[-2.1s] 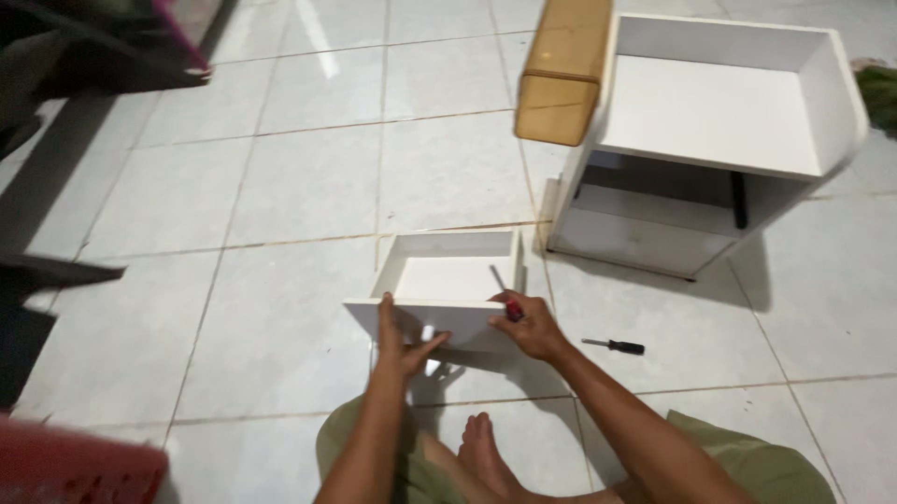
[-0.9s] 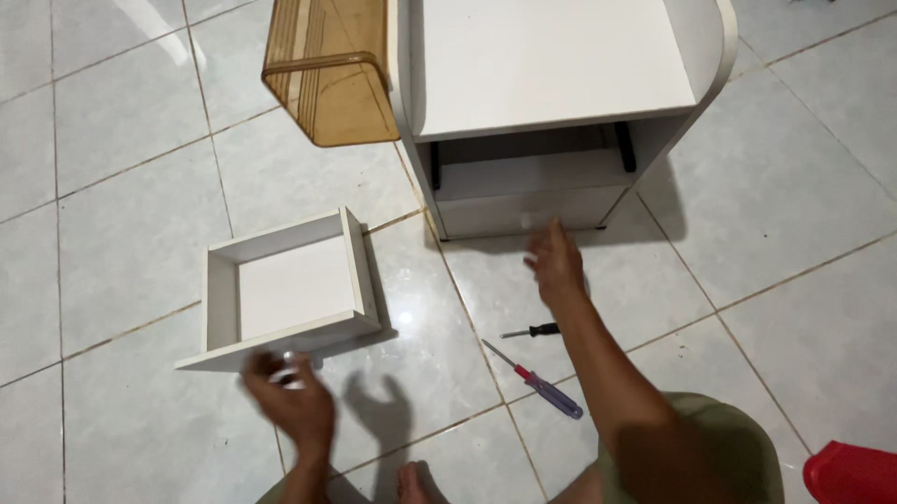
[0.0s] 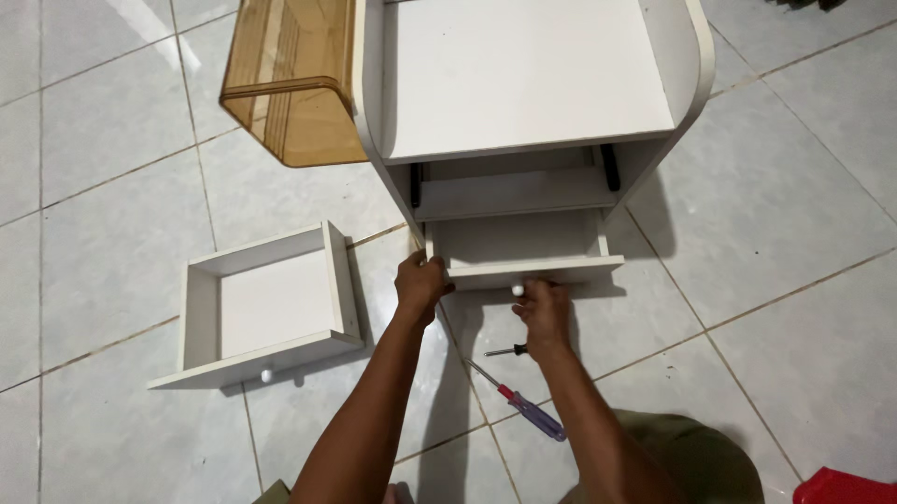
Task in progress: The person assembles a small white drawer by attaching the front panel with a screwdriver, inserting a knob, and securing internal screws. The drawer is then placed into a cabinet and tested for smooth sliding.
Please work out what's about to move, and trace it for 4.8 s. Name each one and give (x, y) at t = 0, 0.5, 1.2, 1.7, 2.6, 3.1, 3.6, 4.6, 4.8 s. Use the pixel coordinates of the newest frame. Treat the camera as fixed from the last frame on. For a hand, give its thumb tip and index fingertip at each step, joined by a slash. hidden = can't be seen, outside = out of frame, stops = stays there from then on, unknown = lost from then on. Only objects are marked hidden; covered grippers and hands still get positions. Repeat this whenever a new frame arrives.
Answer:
small white drawer with knob: (520, 252) (523, 290) (488, 431) (367, 445) outside (325, 502) (329, 482) (337, 467) (336, 470)
left hand: (440, 257)/(427, 247) (443, 321)/(435, 305) (461, 424)/(414, 404) (285, 406)/(262, 386) (244, 448)/(237, 411) (243, 424)/(237, 396) (120, 383)/(148, 334) (269, 403)/(245, 413) (275, 403)/(266, 394)
right hand: (533, 275)/(531, 276) (545, 313)/(554, 315) (591, 436)/(578, 409) (526, 467)/(529, 402) (495, 420)/(456, 381) (433, 394)/(422, 367) (454, 377)/(435, 353) outside/(399, 503) outside

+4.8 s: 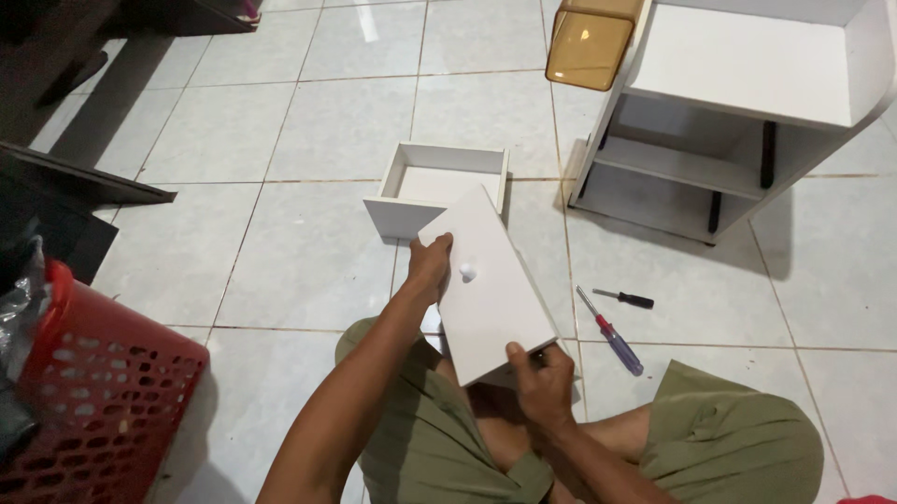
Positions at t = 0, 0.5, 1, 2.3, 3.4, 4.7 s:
small white drawer with knob: (488, 291) (497, 319) (497, 317) (501, 332) stops
purple and red screwdriver: (614, 337) (614, 337) (614, 337) (617, 310) (515, 316) (515, 317)
left hand: (448, 239)/(430, 243) (459, 247)/(446, 247) (451, 283)/(436, 272) (457, 288)/(463, 292) (459, 292)/(458, 292) (467, 297)/(466, 285)
right hand: (512, 347)/(512, 343) (466, 384)/(482, 371) (431, 382)/(450, 371) (619, 331)/(615, 314) (527, 326)/(528, 325) (524, 324)/(527, 324)

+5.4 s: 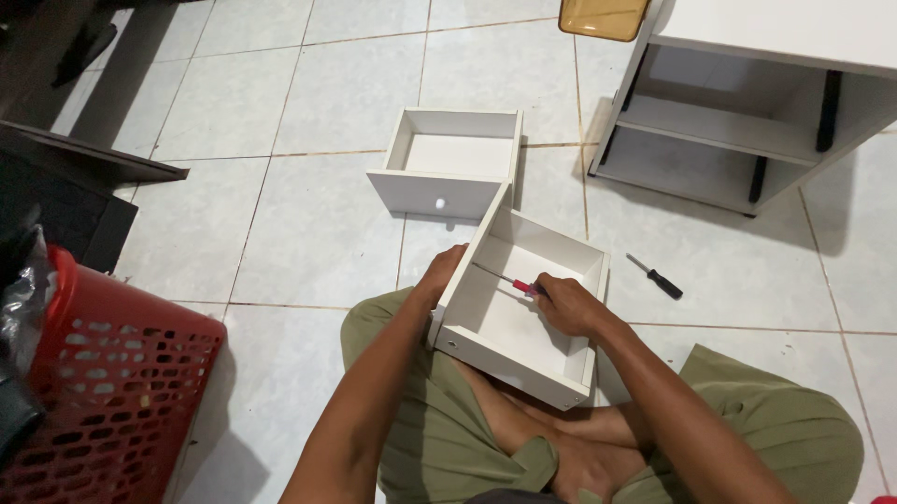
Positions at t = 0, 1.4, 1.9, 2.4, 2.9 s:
left hand: (478, 263)/(479, 256) (468, 249)/(464, 271) stops

